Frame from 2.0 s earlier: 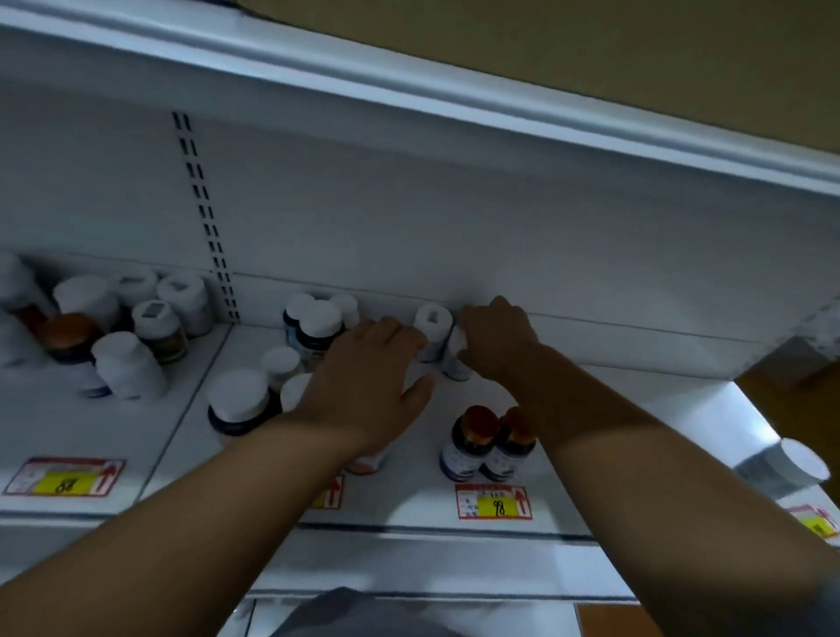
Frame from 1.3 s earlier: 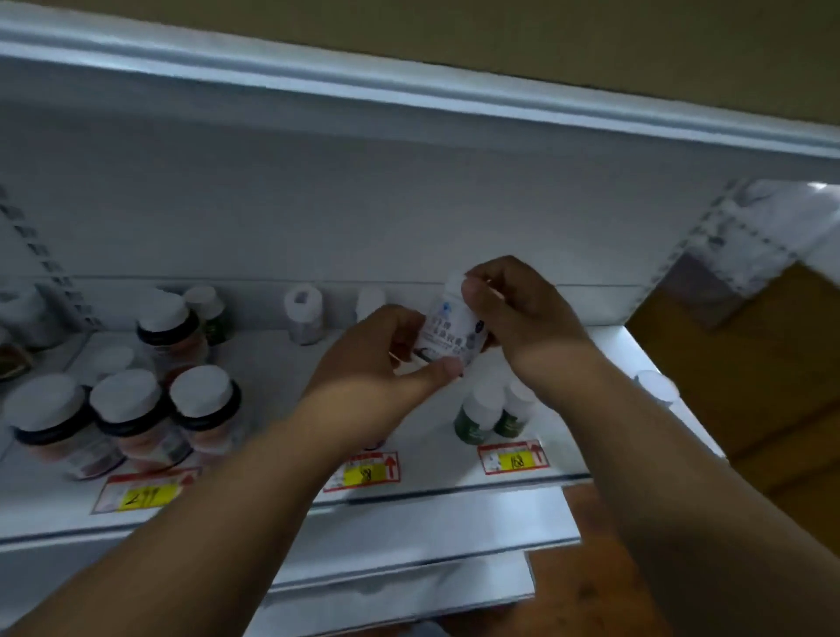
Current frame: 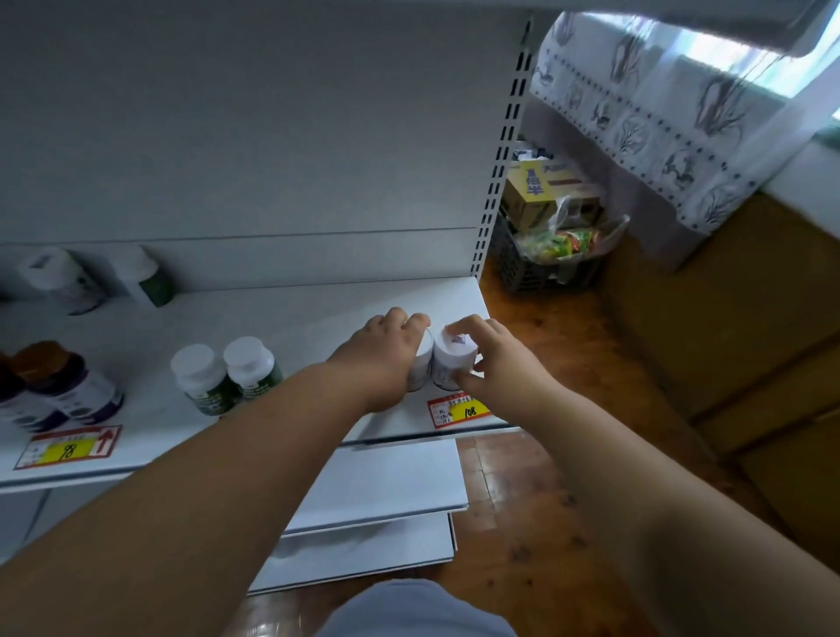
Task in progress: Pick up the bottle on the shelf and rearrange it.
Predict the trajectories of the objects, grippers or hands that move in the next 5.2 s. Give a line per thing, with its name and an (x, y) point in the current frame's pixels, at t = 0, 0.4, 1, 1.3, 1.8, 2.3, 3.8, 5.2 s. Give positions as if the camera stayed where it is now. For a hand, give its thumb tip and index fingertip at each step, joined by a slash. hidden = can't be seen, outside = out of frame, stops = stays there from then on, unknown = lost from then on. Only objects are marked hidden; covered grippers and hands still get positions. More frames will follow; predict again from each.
white cylindrical bottle: (453, 359) (454, 352) (502, 345) stops
white cylindrical bottle: (62, 280) (62, 280) (62, 280) (55, 281) (5, 264) (249, 277) (379, 354) (379, 354)
white bottle with green label: (144, 277) (144, 277) (144, 277) (144, 277) (144, 277) (144, 277) (144, 277) (131, 261)
left hand: (416, 372)/(426, 311) (430, 373)/(417, 298) (1, 317)/outside outside outside (223, 312)/(222, 261) (368, 323)/(341, 257) (148, 298)/(154, 251)
right hand: (453, 372)/(447, 333) (444, 366)/(443, 312) (45, 283)/(46, 260) (40, 284)/(44, 267) outside (209, 242)/(251, 206) (398, 293)/(395, 260) (107, 220)/(154, 224)

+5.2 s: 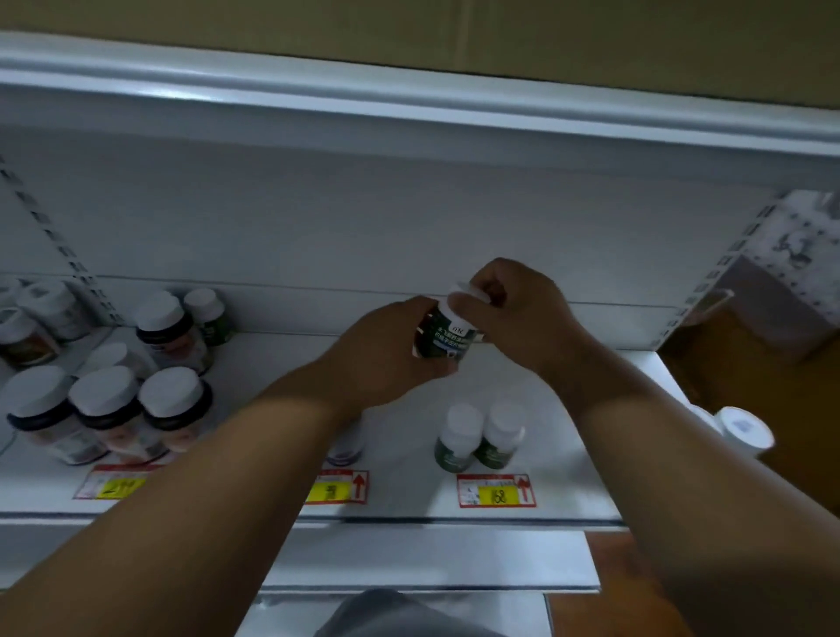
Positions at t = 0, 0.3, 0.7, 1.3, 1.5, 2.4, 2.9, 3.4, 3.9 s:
white bottle with green label: (449, 328) (569, 388) (552, 436) (545, 454) hidden hidden hidden hidden hidden
large dark jar with white lid and orange label: (169, 334) (169, 334) (169, 334) (169, 334) (169, 334) (173, 319) (191, 329) (117, 323) (63, 324)
small white bottle with blue-purple label: (112, 359) (112, 359) (112, 359) (112, 359) (112, 359) (112, 359) (104, 361) (85, 336) (19, 317)
left hand: (461, 365)/(453, 318) (549, 421)/(519, 356) (516, 444)/(496, 401) (494, 435)/(459, 350) (351, 402)/(327, 351) (89, 314)/(98, 287) (127, 345)/(109, 349) (97, 310)/(108, 289) (50, 329)/(65, 293)
right hand: (453, 294)/(472, 296) (554, 361)/(570, 346) (538, 428)/(541, 392) (502, 391)/(497, 343) (368, 370)/(365, 334) (152, 296)/(165, 271) (164, 310)/(181, 282) (92, 301)/(111, 272) (39, 305)/(57, 268)

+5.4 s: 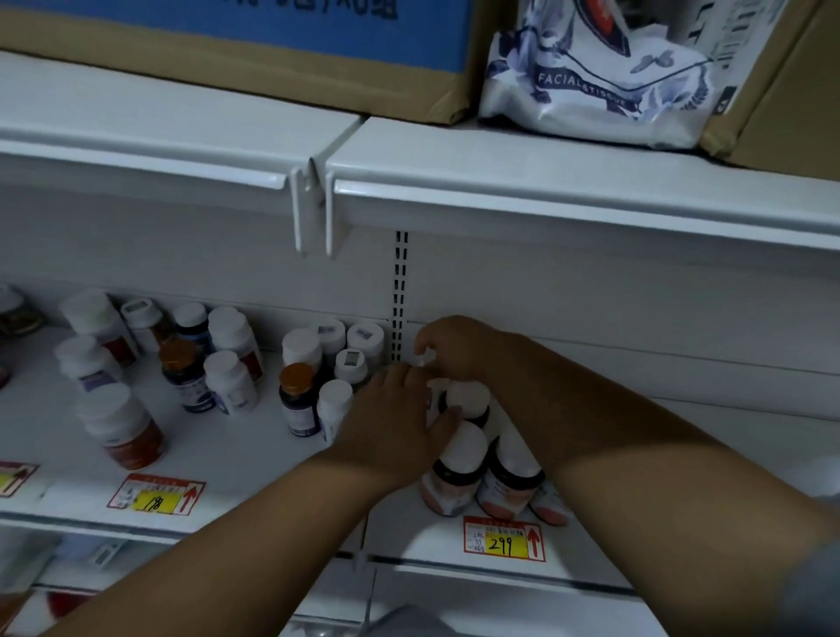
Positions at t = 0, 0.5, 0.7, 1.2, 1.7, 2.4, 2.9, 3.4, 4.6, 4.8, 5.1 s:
small white bottle with blue-purple label: (427, 357) (412, 353) (373, 393) (64, 514) outside outside outside hidden hidden hidden hidden
white bottle with green label: (504, 370) (504, 370) hidden hidden hidden hidden hidden (507, 361) (634, 501) (753, 546) outside
left hand: (456, 401)/(435, 365) (417, 374)/(412, 347) (391, 415)/(374, 395) (114, 534)/(113, 481) outside outside (86, 422)/(99, 387) (422, 403)/(420, 369) (660, 565)/(646, 492) outside/(757, 533) outside
right hand: (420, 371)/(415, 346) (414, 317)/(405, 299) (376, 349)/(365, 332) (51, 487)/(72, 453) outside outside (124, 381)/(135, 382) (511, 349)/(508, 338) (694, 493)/(692, 467) (836, 544)/(832, 524) outside

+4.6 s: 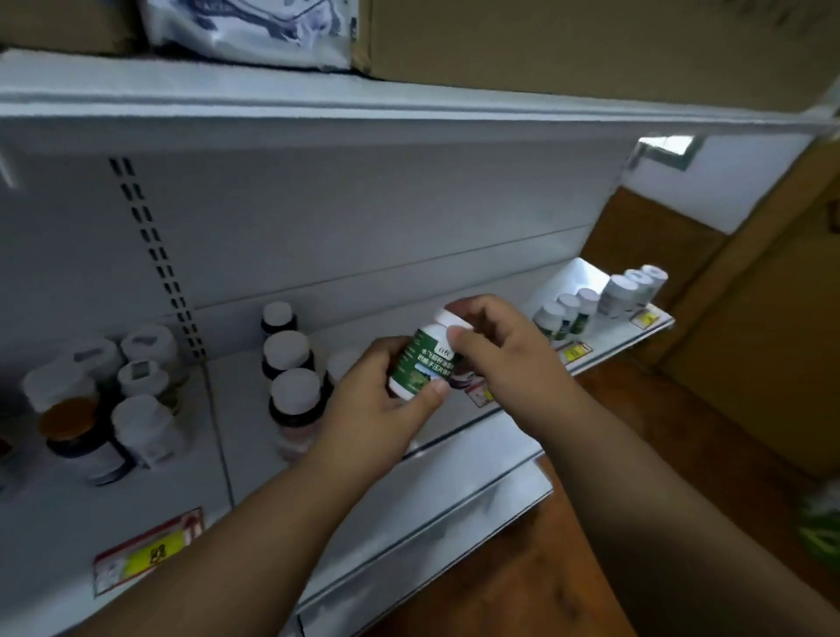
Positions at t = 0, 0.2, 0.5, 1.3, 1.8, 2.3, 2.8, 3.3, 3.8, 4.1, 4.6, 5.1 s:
white bottle with green label: (427, 357) (502, 349) (588, 302) (533, 297) (542, 291) (551, 284) (561, 276) hidden hidden hidden hidden hidden
dark bottle with blue label and white cap: (278, 319) (278, 319) (278, 319) (278, 319) (278, 319) (278, 319) (278, 319) (278, 319) (278, 322) (274, 294) (99, 459) hidden
left hand: (446, 382)/(427, 344) (527, 381)/(494, 339) (584, 344)/(564, 319) (559, 334)/(543, 312) (559, 332)/(543, 273) (558, 330)/(534, 285) (581, 324)/(538, 262) (390, 333)/(325, 299) (289, 355)/(249, 321) (251, 342)/(218, 308) (174, 485)/(71, 471) unknown
right hand: (451, 328)/(446, 314) (523, 322)/(520, 312) (596, 277)/(600, 271) (535, 298)/(517, 286) (575, 323)/(550, 303) (572, 327)/(558, 306) (579, 273)/(547, 260) (357, 293)/(339, 282) (281, 306)/(281, 310) (285, 280)/(277, 261) (87, 406)/(74, 399) unknown

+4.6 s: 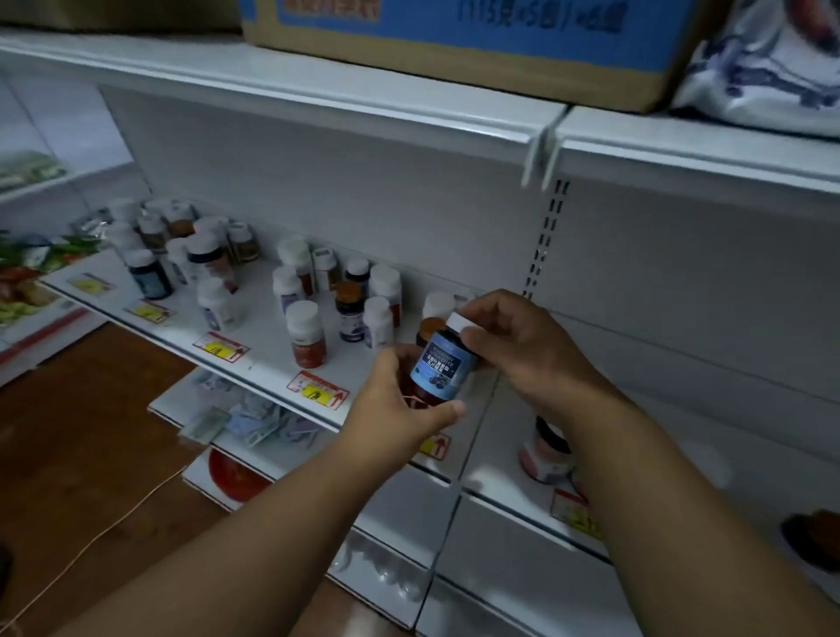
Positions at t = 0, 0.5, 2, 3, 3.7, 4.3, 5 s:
dark bottle with blue label and white cap: (444, 361) (119, 338) (171, 282) stops
small white bottle with blue-purple label: (458, 361) (458, 361) (458, 361) (458, 361) (461, 361) (330, 386) (228, 312)
left hand: (466, 409)/(431, 357) (111, 359)/(115, 337) (137, 278)/(151, 247) (323, 385)/(343, 357) (421, 394)/(436, 373) (310, 398)/(327, 388) (195, 308)/(221, 275)
right hand: (462, 327)/(460, 319) (105, 309)/(107, 298) (152, 276)/(165, 257) (397, 361)/(413, 344) (448, 360)/(471, 343) (337, 359)/(339, 350) (224, 311)/(236, 294)

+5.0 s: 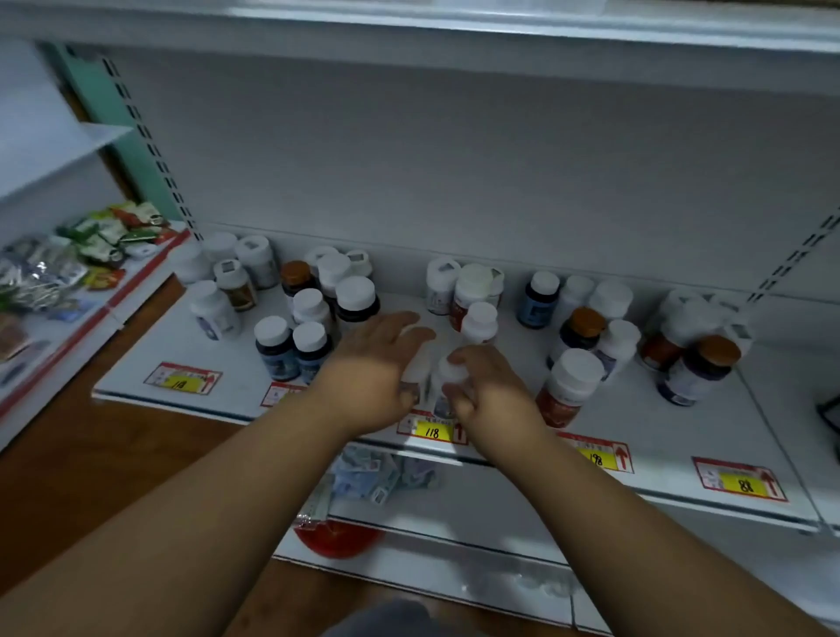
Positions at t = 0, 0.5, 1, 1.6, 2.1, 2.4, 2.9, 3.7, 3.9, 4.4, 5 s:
small white bottle with blue-purple label: (449, 385) (446, 379) (460, 379) (479, 378) (479, 378) (479, 378) hidden hidden hidden hidden hidden
purple bottle with orange cap: (698, 370) (698, 370) (698, 370) (716, 372) (765, 391) (769, 402) outside outside outside outside outside
left hand: (407, 390)/(421, 338) (413, 381)/(434, 341) (495, 382)/(496, 340) (710, 393)/(708, 353) (783, 442)/(742, 380) (791, 449)/(754, 393) outside outside outside outside outside
right hand: (453, 387)/(453, 359) (446, 384)/(450, 352) (631, 349)/(627, 341) (718, 364)/(737, 359) (802, 358)/(797, 350) (800, 374)/(802, 354) outside outside outside outside outside

